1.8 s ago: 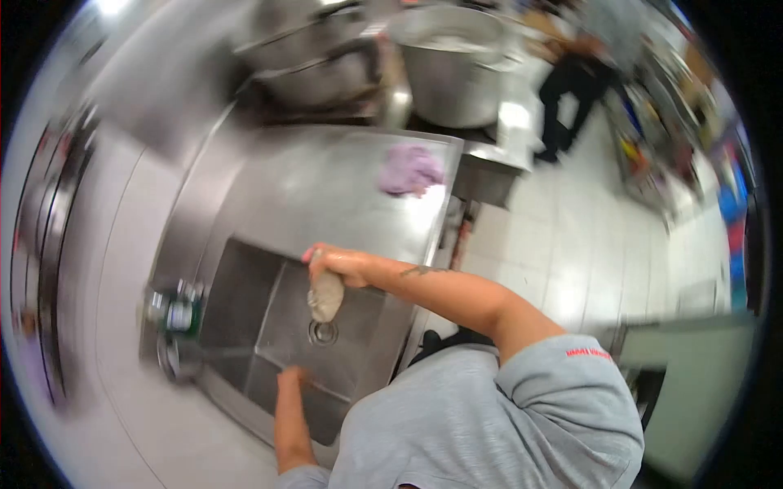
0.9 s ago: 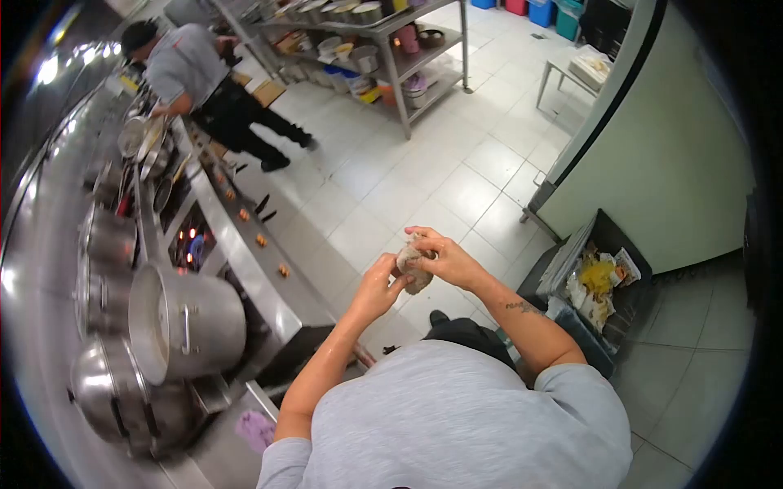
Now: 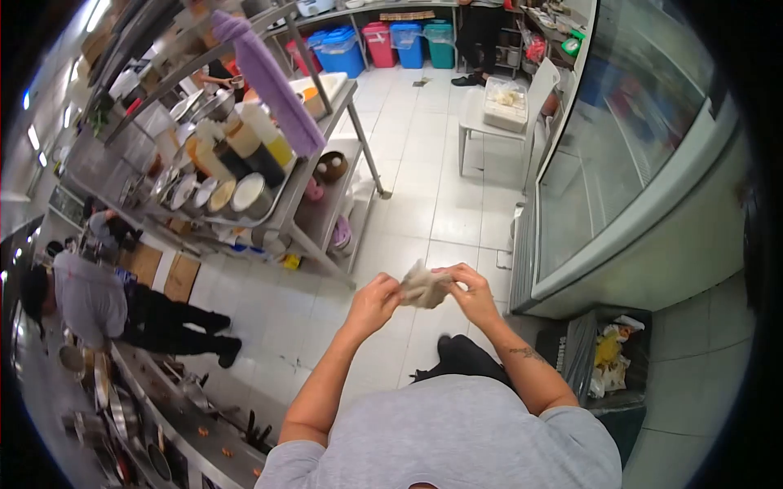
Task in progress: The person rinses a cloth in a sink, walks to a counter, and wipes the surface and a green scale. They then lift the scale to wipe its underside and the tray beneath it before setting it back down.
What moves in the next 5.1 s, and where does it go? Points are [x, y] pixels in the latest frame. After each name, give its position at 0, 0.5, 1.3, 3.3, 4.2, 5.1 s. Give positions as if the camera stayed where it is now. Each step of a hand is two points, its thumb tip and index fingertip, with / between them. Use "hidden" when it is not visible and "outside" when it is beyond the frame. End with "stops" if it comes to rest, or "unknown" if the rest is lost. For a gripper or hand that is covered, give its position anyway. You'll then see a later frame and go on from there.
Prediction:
beige cleaning cloth: [425, 287] [435, 156] [443, 68] [493, 35] [486, 26] [490, 35]
left hand: [404, 297]/[400, 292] [417, 147]/[419, 145] [430, 62]/[435, 67] [488, 34]/[494, 33] [487, 1]/[485, 4] [500, 33]/[502, 37]
right hand: [444, 283]/[437, 274] [444, 138]/[439, 140] [457, 57]/[446, 62] outside [491, 29]/[488, 29] [499, 42]/[504, 45]

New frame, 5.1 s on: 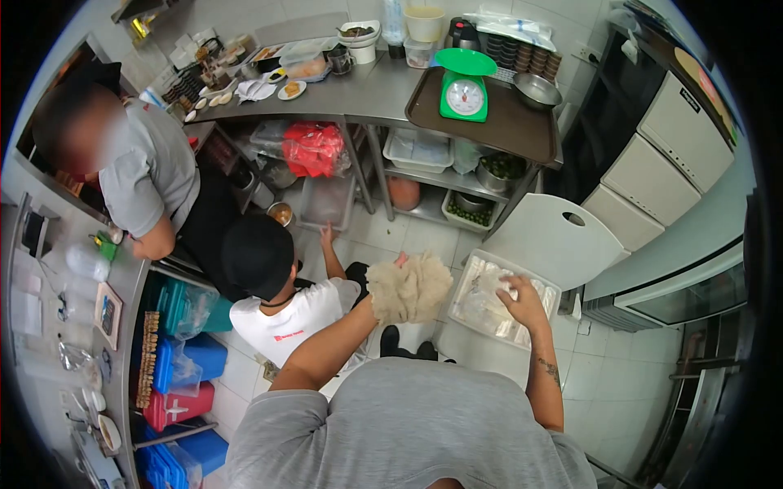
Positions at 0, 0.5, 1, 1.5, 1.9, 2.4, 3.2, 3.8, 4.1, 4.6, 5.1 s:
beige cleaning cloth: [410, 290] [415, 299] [427, 302] [423, 301] [427, 300] [427, 302] [423, 302] [415, 304] [399, 289] [374, 238] [380, 233]
left hand: [403, 252]/[436, 260] [415, 266]/[443, 275] [419, 264]/[450, 275] [416, 263]/[443, 276] [417, 260]/[450, 276] [418, 263]/[448, 280] [421, 266]/[443, 282] [409, 266]/[428, 280] [387, 252]/[407, 263] [360, 212]/[382, 219] [362, 197]/[384, 201]
right hand: [499, 295]/[503, 283] [512, 377]/[511, 376] [514, 343]/[511, 344] [515, 350]/[512, 352] [515, 349]/[513, 351] [515, 353]/[511, 354] [515, 351]/[511, 353] [516, 348]/[513, 350] stops

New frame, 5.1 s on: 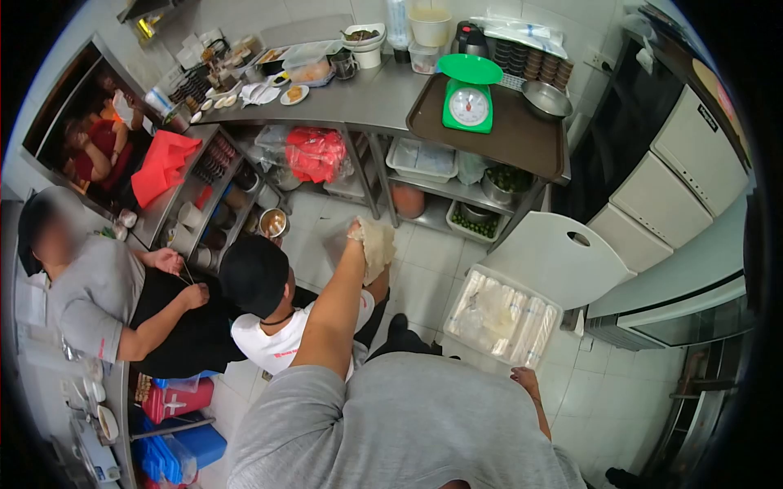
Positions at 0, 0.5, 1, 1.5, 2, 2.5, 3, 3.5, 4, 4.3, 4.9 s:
beige cleaning cloth: [376, 247] [361, 113] [373, 96] [454, 77] [434, 105] [430, 83] [440, 162] [389, 104] [383, 72] [358, 89] [383, 93]
green kitchen scale: [467, 94] [467, 94] [467, 94] [473, 94] [478, 103] [476, 92] [491, 131] [507, 129] [495, 115] [482, 101] [492, 108]
left hand: [359, 209]/[381, 214] [344, 93]/[361, 93] [369, 78]/[369, 78] [485, 87]/[487, 77] [443, 102]/[442, 102] [429, 83]/[433, 80] [432, 125]/[453, 128] [403, 110]/[394, 109] [396, 74]/[389, 73] [368, 92]/[359, 89] [396, 99]/[389, 94]
right hand: [514, 368]/[511, 368] [494, 250]/[488, 249] [504, 89]/[497, 89] [509, 74]/[497, 76] [491, 101]/[494, 107] [498, 103]/[491, 102] [519, 145]/[504, 139] [530, 143]/[519, 138] [513, 126]/[508, 126] [501, 110]/[499, 113] [526, 147]/[534, 152]

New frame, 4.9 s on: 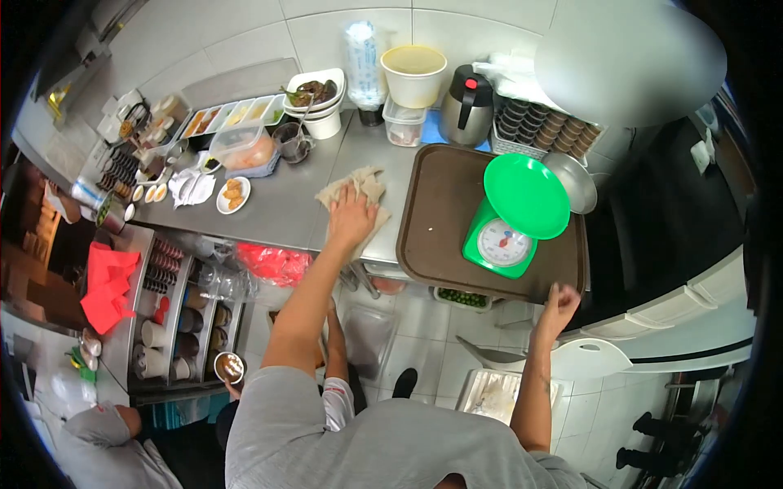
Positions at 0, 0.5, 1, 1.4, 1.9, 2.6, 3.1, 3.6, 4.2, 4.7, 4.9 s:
beige cleaning cloth: [355, 196] [386, 184] [388, 261] [399, 231] [400, 230] [356, 281] [370, 426] [429, 436] [442, 426] [486, 432] [480, 444]
green kitchen scale: [514, 218] [514, 218] [514, 218] [514, 218] [514, 218] [507, 288] [505, 432] [514, 449] [517, 435] [520, 438] [515, 442]
brown serving tray: [489, 224] [496, 234] [502, 250] [495, 248] [497, 251] [478, 301] [484, 425] [503, 437] [501, 424] stops
steel bowl: [570, 182] [570, 182] [570, 182] [571, 197] [570, 218] [575, 258] [577, 389] [561, 425] [556, 415] stops
left hand: [375, 206]/[363, 193] [403, 199]/[398, 185] [403, 258]/[382, 248] [406, 249]/[392, 233] [404, 247]/[392, 232] [368, 301]/[351, 280] [379, 441]/[371, 421] [431, 446]/[425, 436] [443, 436]/[439, 426] [494, 420]/[494, 415] [497, 428]/[496, 422]
right hand: [554, 282]/[560, 281] [533, 298]/[533, 291] [558, 319]/[560, 315] [590, 222]/[607, 221] [591, 253]/[593, 258] [588, 301]/[585, 307] [583, 411]/[577, 414] [567, 442]/[563, 445] [557, 430]/[555, 430] [525, 442]/[522, 434] [520, 444]/[520, 433]

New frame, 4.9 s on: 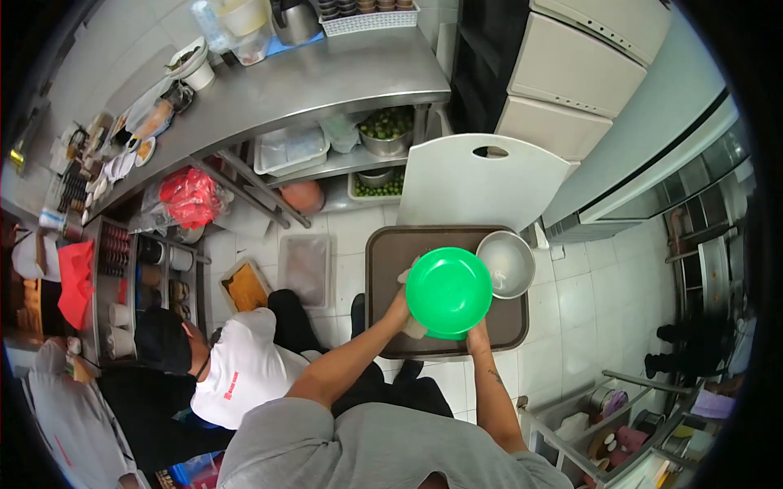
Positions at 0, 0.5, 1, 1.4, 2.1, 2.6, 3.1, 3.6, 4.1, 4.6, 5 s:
beige cleaning cloth: [410, 312] [325, 255] [263, 210] [242, 170] [201, 119] [260, 99] [402, 67] [297, 73] [323, 78] [341, 81] [277, 78]
green kitchen scale: [449, 295] [401, 206] [330, 145] [304, 119] [282, 118] [402, 160] [417, 190] [415, 185] [420, 188] [440, 160] hidden
left hand: [418, 282]/[424, 282] [351, 218]/[368, 212] [273, 165]/[301, 163] [252, 127]/[282, 118] [194, 93]/[217, 83] [294, 93]/[271, 80] [433, 74]/[421, 53] [278, 63]/[281, 61] [345, 74]/[335, 59] [343, 88]/[346, 70] [288, 65]/[275, 58]
right hand: [468, 306]/[468, 295] [431, 231]/[413, 217] [358, 146]/[343, 151] [333, 122]/[327, 132] [327, 123]/[310, 123] [430, 160]/[416, 152] [455, 195]/[442, 185] [454, 191]/[439, 179] [462, 192]/[448, 181] [463, 170]/[451, 159] unknown

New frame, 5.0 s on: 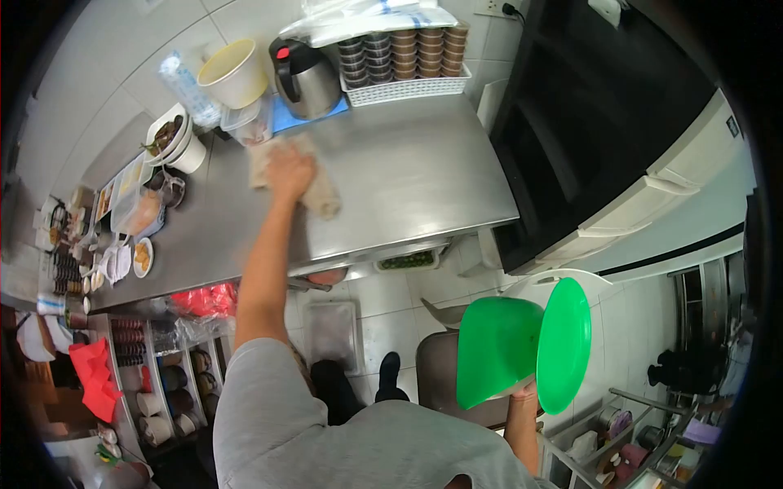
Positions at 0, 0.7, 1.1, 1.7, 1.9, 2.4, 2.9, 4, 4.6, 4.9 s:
beige cleaning cloth: [296, 174] [486, 164] [499, 191] [220, 268] [213, 270] [480, 209] [282, 183] [364, 288] [312, 311] [270, 275]
green kitchen scale: hidden hidden hidden [541, 367] [556, 375] [542, 366] [499, 325] [448, 284] [398, 286] [339, 252]
left hand: [308, 156]/[287, 142] [506, 153]/[497, 144] [517, 233]/[522, 206] [230, 285]/[217, 261] [226, 284]/[220, 264] [492, 220]/[496, 190] [272, 180]/[276, 159] [346, 266]/[365, 260] [325, 328]/[344, 306] [293, 295]/[288, 274]

